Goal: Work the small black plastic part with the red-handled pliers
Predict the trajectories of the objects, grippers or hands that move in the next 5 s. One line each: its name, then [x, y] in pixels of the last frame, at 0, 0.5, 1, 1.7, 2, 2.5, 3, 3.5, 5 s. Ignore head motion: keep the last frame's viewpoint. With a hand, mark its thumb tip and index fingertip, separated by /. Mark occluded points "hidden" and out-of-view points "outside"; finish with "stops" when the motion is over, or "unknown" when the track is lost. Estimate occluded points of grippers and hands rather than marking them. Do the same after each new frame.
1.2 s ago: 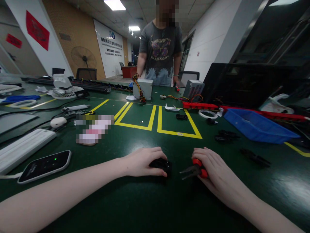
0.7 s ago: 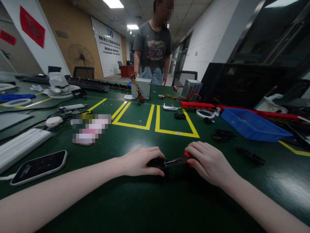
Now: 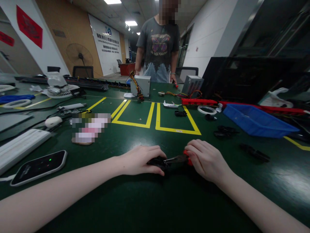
small black plastic part: [158, 163] [158, 162] [158, 161] [157, 160] [156, 160] [156, 159] [156, 158] [157, 157] [158, 148]
left hand: [163, 175]/[166, 160] [165, 174]/[164, 160] [164, 173]/[166, 157] [164, 172]/[165, 156] [165, 171]/[162, 156] [165, 170]/[165, 154] [165, 169]/[165, 155] [164, 165]/[165, 150] [163, 158]/[162, 134]
right hand: [188, 150]/[185, 153] [188, 150]/[185, 154] [183, 154]/[186, 155] [176, 161]/[185, 157] [177, 158]/[186, 153] [176, 159]/[184, 155] [176, 159]/[184, 156] [176, 157]/[185, 155] [186, 155]/[187, 154]

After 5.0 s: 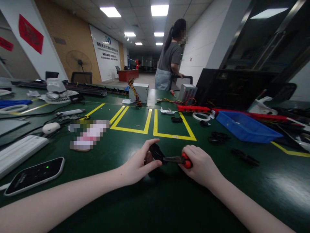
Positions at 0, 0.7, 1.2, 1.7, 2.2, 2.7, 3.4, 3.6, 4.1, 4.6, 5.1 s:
small black plastic part: [155, 154] [156, 160] [160, 157] [159, 159] [159, 159] [158, 158] [158, 154] [158, 154] [158, 153] [159, 156] [159, 157]
left hand: [161, 163]/[159, 140] [163, 178]/[160, 147] [170, 172]/[165, 145] [170, 174]/[164, 151] [169, 174]/[162, 154] [169, 173]/[163, 154] [168, 164]/[165, 144] [167, 164]/[165, 144] [167, 161]/[164, 144] [168, 168]/[166, 145] [166, 172]/[168, 144]
right hand: [182, 161]/[183, 159] [180, 162]/[179, 159] [182, 162]/[182, 159] [182, 162]/[183, 157] [181, 160]/[181, 158] [179, 161]/[180, 157] [180, 158]/[181, 153] [180, 157]/[181, 153] [179, 158]/[182, 156] [179, 158]/[180, 154] [180, 161]/[182, 158]

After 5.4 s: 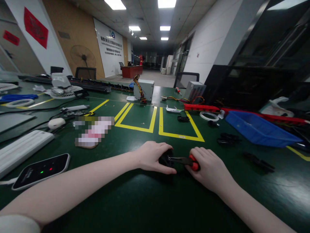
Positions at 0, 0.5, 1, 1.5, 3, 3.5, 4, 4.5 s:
red-handled needle-nose pliers: [192, 162] [192, 162] [190, 160] [190, 161] [194, 160] [196, 160] [195, 164] [198, 155]
left hand: [176, 174]/[174, 151] [175, 172]/[175, 146] [177, 176]/[175, 146] [177, 181]/[176, 149] [176, 176]/[181, 150] [176, 177]/[181, 150] [174, 180]/[182, 152] [174, 175]/[183, 152]
right hand: [189, 162]/[190, 159] [182, 164]/[189, 160] [185, 157]/[191, 164] [185, 157]/[191, 164] [193, 168]/[192, 152] [195, 167]/[195, 149] [195, 169]/[196, 154] [198, 157]/[199, 143]

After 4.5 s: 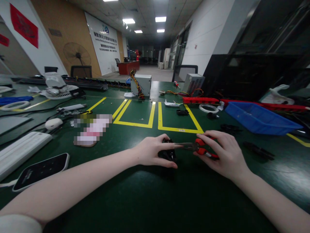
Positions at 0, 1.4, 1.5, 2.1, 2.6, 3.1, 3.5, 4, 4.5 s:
red-handled needle-nose pliers: [199, 147] [194, 154] stops
left hand: [175, 168]/[183, 145] [175, 171]/[181, 148] [175, 171]/[181, 148] [176, 172]/[183, 148] [176, 174]/[182, 150] [176, 172]/[181, 150] [175, 168]/[180, 149] stops
right hand: [198, 149]/[199, 135] [200, 153]/[194, 145] [201, 152]/[194, 144] [201, 153]/[189, 144] [201, 154]/[189, 145] [201, 154]/[193, 146] stops

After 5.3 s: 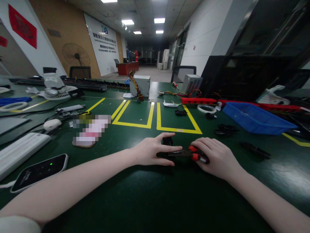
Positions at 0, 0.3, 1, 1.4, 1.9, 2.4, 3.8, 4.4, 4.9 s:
left hand: [172, 165]/[182, 150] [172, 163]/[180, 147] [171, 160]/[179, 145] [172, 163]/[178, 148] [173, 163]/[177, 145] [172, 164]/[178, 147] [174, 163]/[172, 136] [174, 168]/[170, 139] [173, 165]/[170, 141]
right hand: [199, 155]/[192, 146] [199, 153]/[192, 144] [197, 152]/[192, 143] [198, 153]/[192, 144] [197, 154]/[191, 145] [196, 153]/[187, 141] [197, 154]/[191, 144] [197, 154]/[187, 144] [188, 157]/[190, 144]

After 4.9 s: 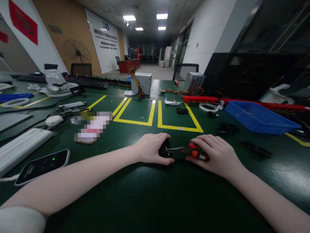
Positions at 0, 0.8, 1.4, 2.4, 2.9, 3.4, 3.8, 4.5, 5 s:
left hand: [173, 162]/[171, 138] [173, 161]/[172, 139] [174, 162]/[173, 138] [174, 163]/[173, 140] [175, 162]/[174, 133] [175, 163]/[173, 137] stops
right hand: [189, 155]/[191, 142] [189, 155]/[193, 143] [188, 156]/[191, 145] [196, 153]/[191, 144] [196, 154]/[191, 146] [188, 156]/[191, 145] [198, 153]/[191, 144] [190, 152]/[192, 142] [189, 157]/[192, 146]

